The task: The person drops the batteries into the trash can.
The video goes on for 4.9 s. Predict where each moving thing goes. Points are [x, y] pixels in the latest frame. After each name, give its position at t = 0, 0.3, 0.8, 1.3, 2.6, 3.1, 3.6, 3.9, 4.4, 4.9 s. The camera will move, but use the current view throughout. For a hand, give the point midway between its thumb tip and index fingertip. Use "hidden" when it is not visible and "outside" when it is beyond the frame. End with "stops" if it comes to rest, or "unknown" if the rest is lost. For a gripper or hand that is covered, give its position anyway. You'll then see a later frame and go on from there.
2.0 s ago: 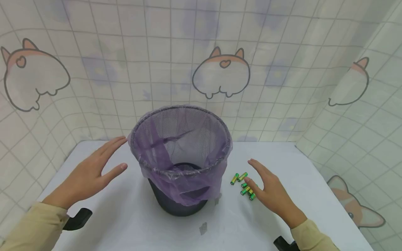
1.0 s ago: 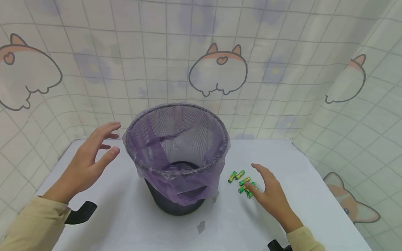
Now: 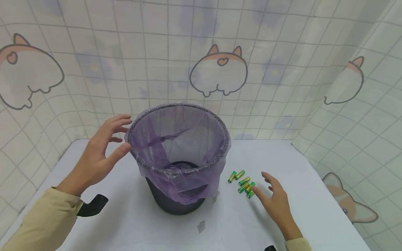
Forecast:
green and yellow battery: [251, 193] [251, 193] [251, 193] [251, 193] [252, 192] [251, 191] [251, 185] [250, 183] [248, 177] [251, 175]
left hand: [132, 132] [138, 136] [140, 137] [144, 139] stops
right hand: [255, 178] [255, 179] [253, 180] [252, 183] [250, 189] [249, 187] [248, 182] [247, 179] [245, 173] [247, 172]

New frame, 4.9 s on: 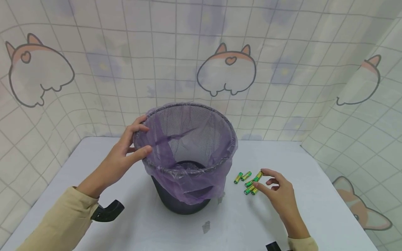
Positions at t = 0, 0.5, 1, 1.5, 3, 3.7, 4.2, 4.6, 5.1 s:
green and yellow battery: [258, 176] [258, 174] [258, 172] [258, 169] [258, 162] [255, 158] [254, 156] [253, 156] [253, 153]
right hand: [254, 173] [255, 171] [255, 169] [255, 167] [255, 160] [253, 157] [253, 156] stops

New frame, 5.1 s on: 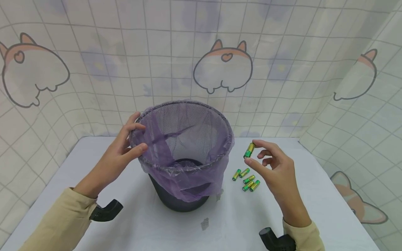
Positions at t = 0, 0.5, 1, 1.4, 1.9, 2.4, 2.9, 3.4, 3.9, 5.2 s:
green and yellow battery: [249, 150] [248, 148] [245, 144] [242, 142] [238, 140] [233, 139] [229, 138] [224, 137] hidden hidden
right hand: [248, 150] [247, 148] [244, 145] [241, 143] [237, 141] [232, 140] [227, 139] [223, 138] [222, 138] [232, 139]

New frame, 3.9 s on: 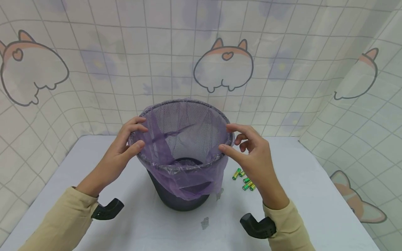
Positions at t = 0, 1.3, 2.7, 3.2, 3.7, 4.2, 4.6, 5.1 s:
right hand: [223, 138] [233, 139] [240, 145] [241, 147] [243, 149] [244, 151] stops

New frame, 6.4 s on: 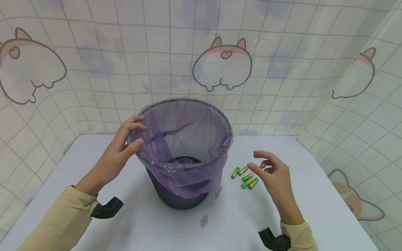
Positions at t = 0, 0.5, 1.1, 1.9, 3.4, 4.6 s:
right hand: [248, 157] [250, 158] [251, 160] [252, 166] [253, 170] [253, 174]

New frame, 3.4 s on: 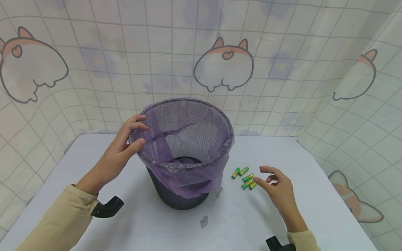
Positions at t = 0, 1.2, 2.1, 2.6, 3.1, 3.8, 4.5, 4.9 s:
right hand: [254, 170] [254, 174] [253, 177] [253, 179] stops

